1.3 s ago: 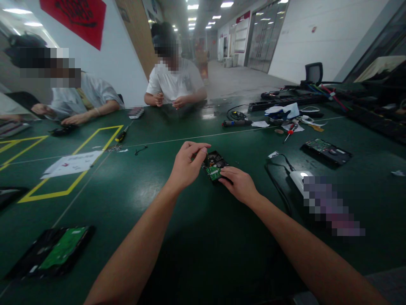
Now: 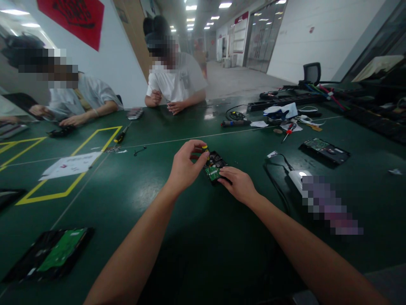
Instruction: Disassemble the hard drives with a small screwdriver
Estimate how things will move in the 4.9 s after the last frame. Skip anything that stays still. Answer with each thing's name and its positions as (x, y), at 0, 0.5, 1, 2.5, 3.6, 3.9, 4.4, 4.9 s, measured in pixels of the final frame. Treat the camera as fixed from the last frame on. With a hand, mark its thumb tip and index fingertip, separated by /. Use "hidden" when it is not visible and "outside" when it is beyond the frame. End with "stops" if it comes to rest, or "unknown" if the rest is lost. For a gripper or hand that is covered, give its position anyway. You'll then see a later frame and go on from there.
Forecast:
left hand: (207, 153)/(206, 146) (203, 150)/(206, 145) (206, 151)/(206, 147) (208, 153)/(210, 143) (215, 157)/(209, 148) (215, 158)/(210, 151) (207, 154)/(211, 145) (210, 153)/(212, 150)

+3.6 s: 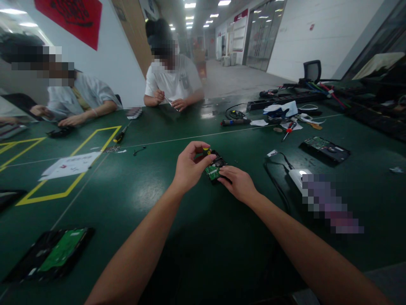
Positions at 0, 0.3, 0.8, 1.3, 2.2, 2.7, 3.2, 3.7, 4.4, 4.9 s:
left hand: (214, 157)/(208, 148) (214, 157)/(209, 151) (206, 153)/(210, 144) (209, 153)/(211, 149) (209, 154)/(211, 146) (210, 153)/(213, 142) (214, 157)/(209, 146) (210, 155)/(208, 145) (211, 155)/(209, 142) (206, 153)/(208, 142)

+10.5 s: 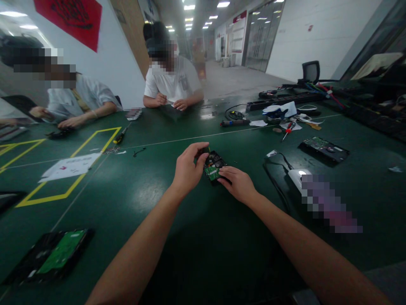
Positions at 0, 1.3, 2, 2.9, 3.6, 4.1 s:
right hand: (220, 179)/(218, 174) (221, 180)/(217, 175) (221, 180)/(217, 175) (224, 179)/(223, 169) stops

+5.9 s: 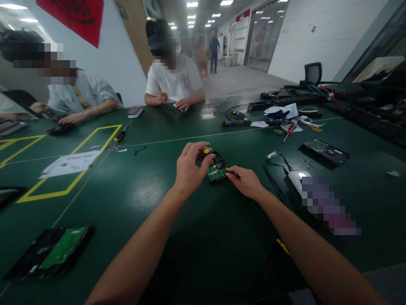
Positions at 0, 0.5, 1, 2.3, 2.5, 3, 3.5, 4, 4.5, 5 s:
small black and yellow screwdriver: (206, 153) (206, 154) (206, 160) (203, 160) (205, 162) (202, 161) (204, 159) (204, 161) (205, 164) (205, 165)
left hand: (211, 155)/(210, 146) (210, 155)/(212, 149) (204, 151)/(208, 149) (205, 149)/(206, 154) (207, 151)/(209, 156) (206, 150)/(206, 154) (205, 153)/(207, 152) (205, 151)/(210, 153) (209, 155)/(211, 157) (213, 156)/(213, 153)

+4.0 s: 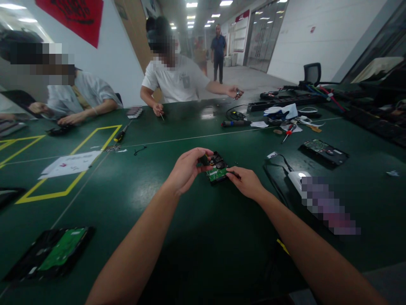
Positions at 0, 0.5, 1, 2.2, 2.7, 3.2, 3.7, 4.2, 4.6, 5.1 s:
left hand: (205, 152)/(211, 153) (210, 156)/(212, 157) (213, 156)/(214, 153) (202, 152)/(208, 151) (211, 152)/(215, 156) (208, 155)/(213, 151) (203, 152)/(208, 154) (209, 152)/(213, 155) (209, 154)/(216, 154) (204, 152)/(208, 154)

